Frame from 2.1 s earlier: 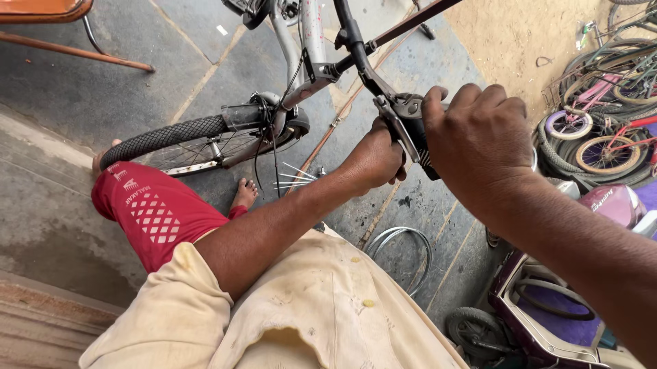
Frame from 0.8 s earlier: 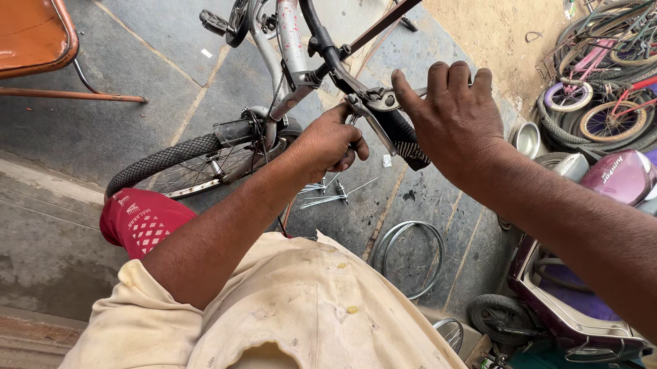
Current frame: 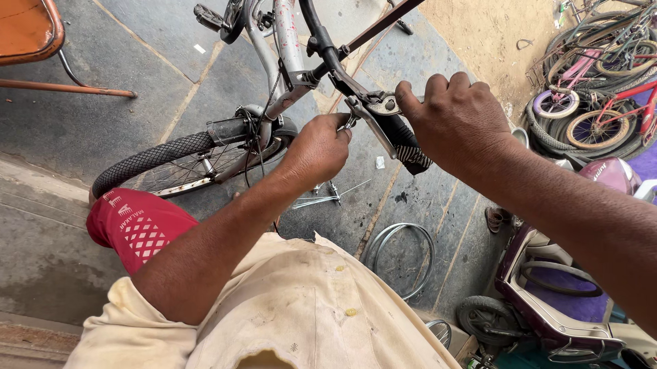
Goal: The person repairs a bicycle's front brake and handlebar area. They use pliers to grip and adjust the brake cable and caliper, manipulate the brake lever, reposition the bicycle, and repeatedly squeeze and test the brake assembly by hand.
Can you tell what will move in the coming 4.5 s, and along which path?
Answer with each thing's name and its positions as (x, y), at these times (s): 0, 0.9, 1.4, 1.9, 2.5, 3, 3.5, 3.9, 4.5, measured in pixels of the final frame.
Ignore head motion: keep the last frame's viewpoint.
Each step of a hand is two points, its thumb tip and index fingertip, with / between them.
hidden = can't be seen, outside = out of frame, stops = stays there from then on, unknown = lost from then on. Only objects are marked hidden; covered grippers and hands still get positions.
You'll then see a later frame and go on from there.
silver bicycle: (293, 78) (299, 53) (299, 48) (312, 51) (314, 48) (311, 58) (309, 60) stops
small metal wrench: (348, 124) (340, 108) (332, 111) (344, 131) (358, 155) (325, 111) (347, 138) (362, 157) (381, 181)
left hand: (351, 129)/(348, 119) (336, 112)/(334, 120) (327, 109)/(312, 110) (355, 101)/(345, 112) (380, 174)/(378, 177) (314, 91)/(319, 96) (340, 80)/(346, 90) (377, 116)/(376, 124) (384, 169)/(395, 174)

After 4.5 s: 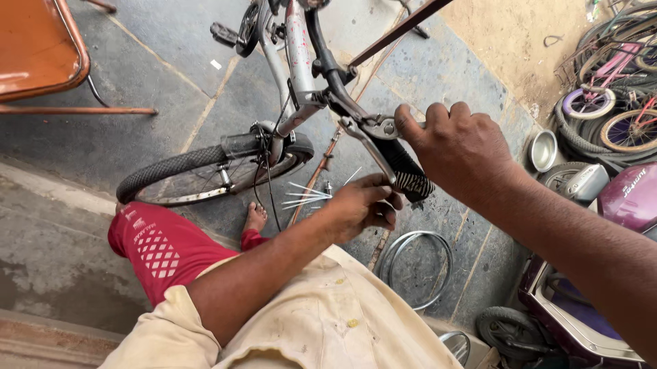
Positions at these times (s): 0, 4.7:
silver bicycle: (303, 92) (333, 99)
left hand: (387, 191)/(398, 195) (233, 145)/(229, 142)
right hand: (431, 139)/(406, 104) (462, 116)/(465, 98)

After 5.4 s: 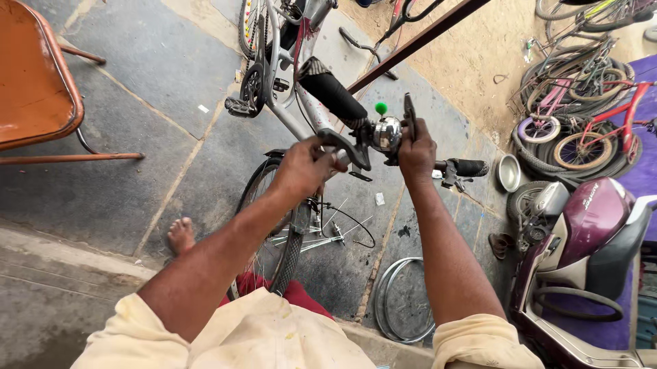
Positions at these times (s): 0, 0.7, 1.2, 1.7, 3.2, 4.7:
silver bicycle: (313, 123) (318, 124) (327, 128) (331, 124) (327, 132) (375, 146)
metal pliers: (410, 115) (404, 117) (399, 114) (399, 116) (393, 117) (406, 181)
small metal wrench: (339, 156) hidden hidden hidden hidden (342, 103)
left hand: (330, 159)/(335, 152) (328, 145)/(341, 141) (335, 156)/(335, 167) (355, 155)/(355, 141) (298, 130)/(301, 136) (348, 113)/(332, 129)
right hand: (405, 114)/(404, 111) (401, 117)/(401, 114) (399, 121)/(402, 117) (400, 122)/(403, 117) (395, 131)/(398, 127) (391, 181)/(385, 177)

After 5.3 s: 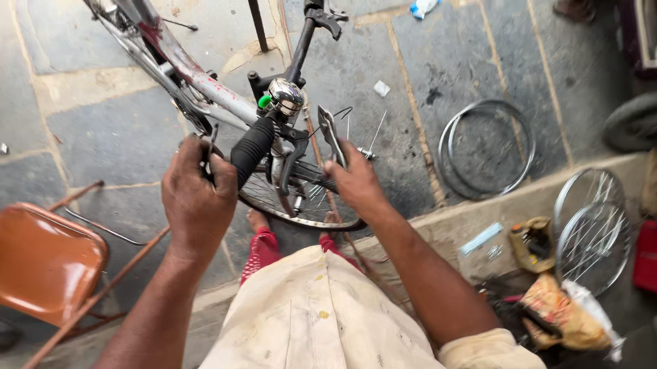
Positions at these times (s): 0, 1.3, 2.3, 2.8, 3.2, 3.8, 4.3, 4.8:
silver bicycle: (244, 115) (245, 98) stops
metal pliers: (331, 136) (317, 131) (321, 138) (321, 146) (316, 132) stops
left hand: (217, 157)/(213, 158) (251, 175)/(258, 167) (284, 150)/(284, 137) (291, 148)/(290, 128) (296, 144)/(293, 125) (293, 136)/(288, 121) (294, 140)/(287, 133) (295, 137)/(293, 130)
right hand: (328, 162)/(328, 141) (350, 143)/(321, 111) (347, 162)/(334, 124) (339, 163)/(325, 157) (351, 154)/(329, 116) (345, 151)/(315, 119) (341, 158)/(312, 113) (348, 155)/(319, 121)

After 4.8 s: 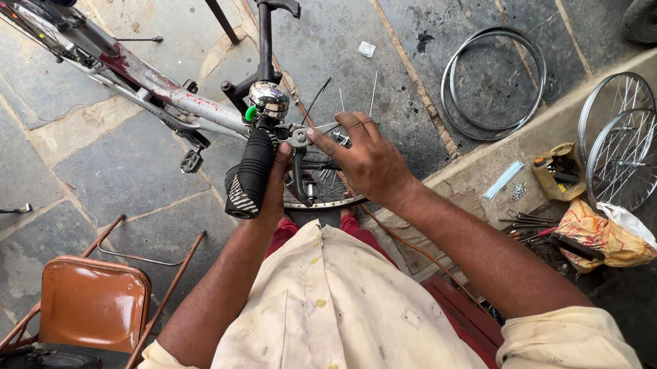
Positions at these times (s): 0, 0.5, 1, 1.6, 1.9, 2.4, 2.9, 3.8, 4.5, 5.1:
silver bicycle: (224, 116) (224, 116) (226, 118) (221, 127) (221, 134) (227, 145) (229, 152) (228, 137) (234, 131) (235, 139)
metal pliers: (305, 135) (307, 122) (298, 127) (296, 136) (311, 133) (312, 125) (300, 131) (302, 125) (304, 123) (299, 127)
left hand: (285, 145)/(282, 136) (288, 138)/(284, 128) (284, 142)/(276, 121) (282, 132)/(278, 112) (280, 138)/(280, 118) (307, 138)/(317, 140) (268, 132)/(277, 115) (275, 127)/(290, 145) (272, 128)/(289, 132) (262, 126)/(280, 122)
right hand: (345, 150)/(304, 126) (350, 115)/(307, 117) (329, 133)/(297, 119) (335, 152)/(299, 129) (345, 141)/(329, 119) (346, 134)/(327, 113) (333, 131)/(313, 107) (339, 128)/(320, 105) (340, 122)/(311, 95) (328, 122)/(298, 95)

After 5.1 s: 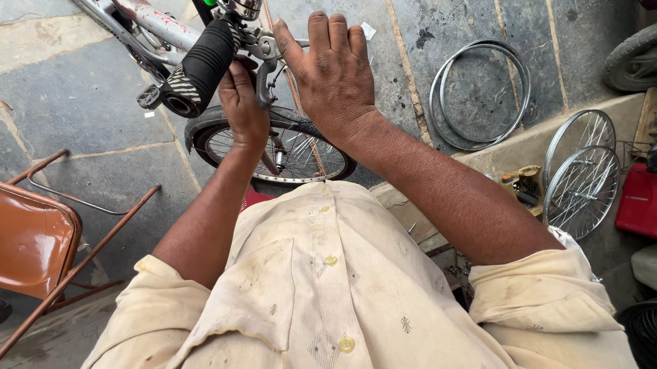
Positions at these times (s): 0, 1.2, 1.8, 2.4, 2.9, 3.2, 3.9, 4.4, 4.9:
silver bicycle: (193, 49) (186, 37) (192, 34) (198, 29) (212, 25) (212, 25) (200, 18) (186, 7) (192, 11)
metal pliers: (270, 47) (266, 39) (270, 35) (283, 28) (338, 40) (290, 171) (223, 77) (229, 79) (238, 93)
small metal wrench: hidden hidden hidden hidden (250, 130) (293, 147) (231, 54) (233, 57) (243, 73)
left hand: (227, 37)/(251, 42) (236, 32)/(258, 37) (244, 47)/(262, 64) (246, 91)/(266, 102) (261, 135)/(259, 127) (291, 141)/(292, 146) (266, 87)/(238, 32) (267, 90)/(241, 41) (272, 101)/(247, 45)
right hand: (305, 53)/(274, 4) (303, 44)/(277, 8) (314, 42)/(285, 6) (319, 34)/(300, 3) (368, 83)/(369, 51) (282, 179)/(295, 157) (299, 34)/(292, 6) outside outside/(226, 22)

